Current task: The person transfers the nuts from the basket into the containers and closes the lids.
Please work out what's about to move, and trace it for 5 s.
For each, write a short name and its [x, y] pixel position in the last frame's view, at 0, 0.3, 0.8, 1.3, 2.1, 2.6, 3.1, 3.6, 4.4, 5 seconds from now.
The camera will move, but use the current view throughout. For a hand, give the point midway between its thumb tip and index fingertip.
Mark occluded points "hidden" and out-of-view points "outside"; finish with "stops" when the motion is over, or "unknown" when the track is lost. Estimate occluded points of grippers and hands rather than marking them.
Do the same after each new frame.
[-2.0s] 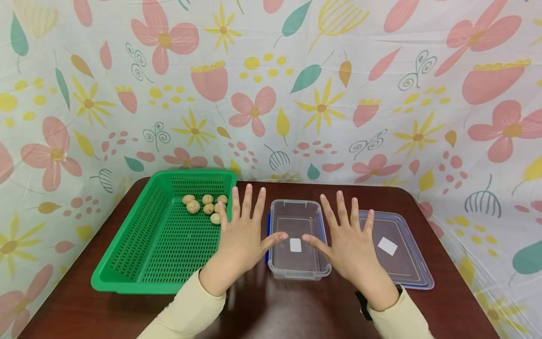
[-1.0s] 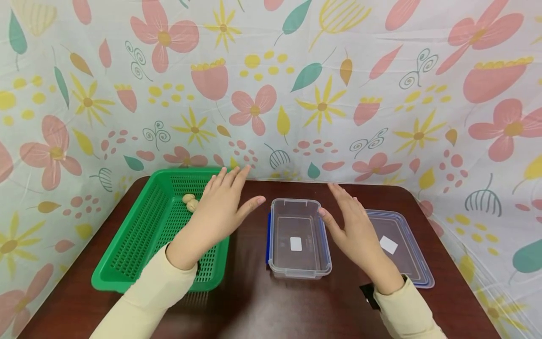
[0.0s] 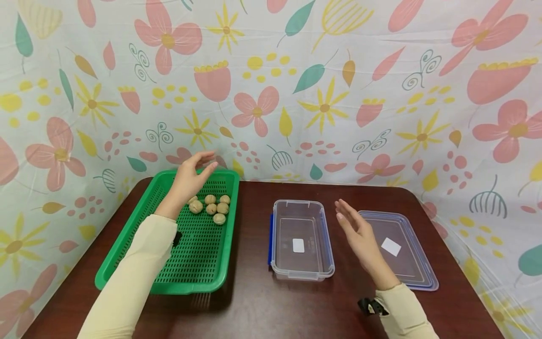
walnut: [192, 200] [192, 200] [192, 200] [192, 200] [192, 200] [191, 199] [193, 199] [194, 194] [205, 179] [239, 170]
left hand: [225, 159] [213, 162] [204, 173] [196, 187] [196, 197] [198, 198] [200, 198] [202, 193] [215, 178] [247, 170]
right hand: [347, 206] [346, 212] [338, 222] [334, 226] stops

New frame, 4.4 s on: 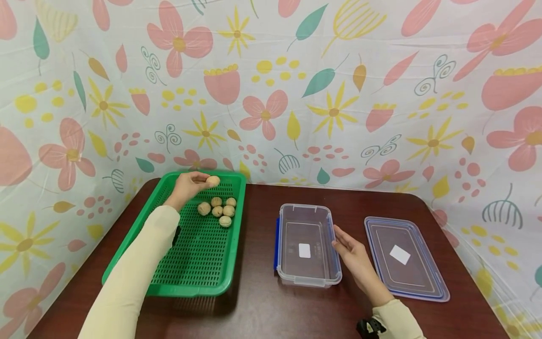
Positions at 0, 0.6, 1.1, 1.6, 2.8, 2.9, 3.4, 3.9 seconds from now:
walnut: [213, 182] [247, 173] [274, 168] [306, 167] [321, 204] [320, 207] [320, 219] [313, 228]
left hand: [222, 181] [254, 173] [282, 168] [314, 168] [330, 204] [330, 207] [329, 218] [328, 218]

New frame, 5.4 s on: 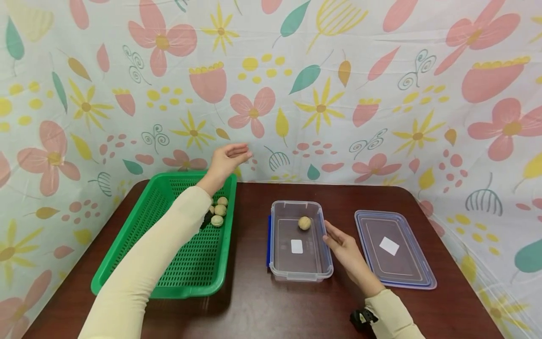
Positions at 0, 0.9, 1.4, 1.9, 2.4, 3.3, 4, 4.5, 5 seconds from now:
walnut: [195, 209] [195, 209] [195, 209] [195, 209] [195, 209] [195, 199] [215, 182] [242, 176] [273, 183]
left hand: [259, 149] [211, 176] [208, 187] [203, 196] [204, 203] [204, 194] [224, 177] [251, 171] [282, 177]

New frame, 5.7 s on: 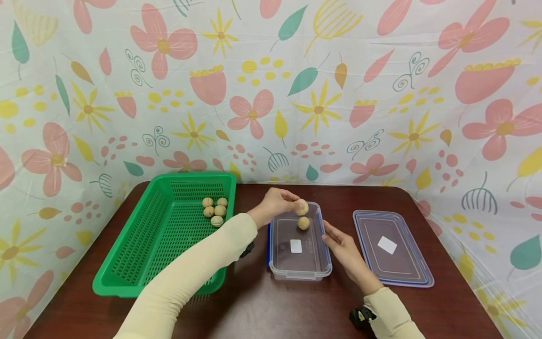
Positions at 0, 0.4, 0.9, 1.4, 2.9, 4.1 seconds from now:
walnut: [301, 207] [305, 217] [307, 229] [306, 242] stops
left hand: [311, 203] [316, 214] [318, 224] [314, 213] [246, 165] [213, 188]

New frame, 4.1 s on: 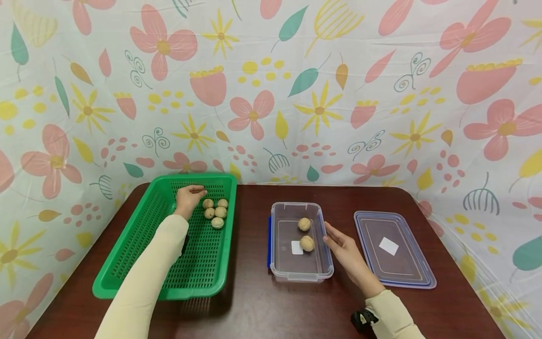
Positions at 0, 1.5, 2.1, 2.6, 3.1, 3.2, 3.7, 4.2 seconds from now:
walnut: [207, 203] [204, 196] [219, 182] [242, 177] [275, 179] [281, 181] [299, 195] [311, 211]
left hand: [214, 189] [213, 192] [228, 179] [251, 174] [284, 177] [290, 179] [310, 193] [321, 209]

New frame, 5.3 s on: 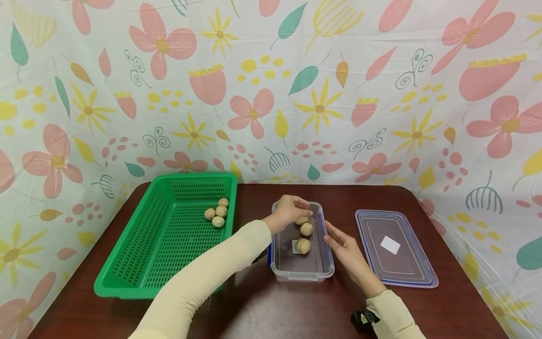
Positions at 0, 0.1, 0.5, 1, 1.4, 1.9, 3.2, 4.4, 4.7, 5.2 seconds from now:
walnut: [210, 214] [210, 214] [210, 214] [210, 214] [210, 214] [210, 214] hidden [205, 197] [207, 190] [222, 181]
left hand: [320, 209] [318, 204] [303, 184] [266, 170] [240, 175] [223, 189] unknown

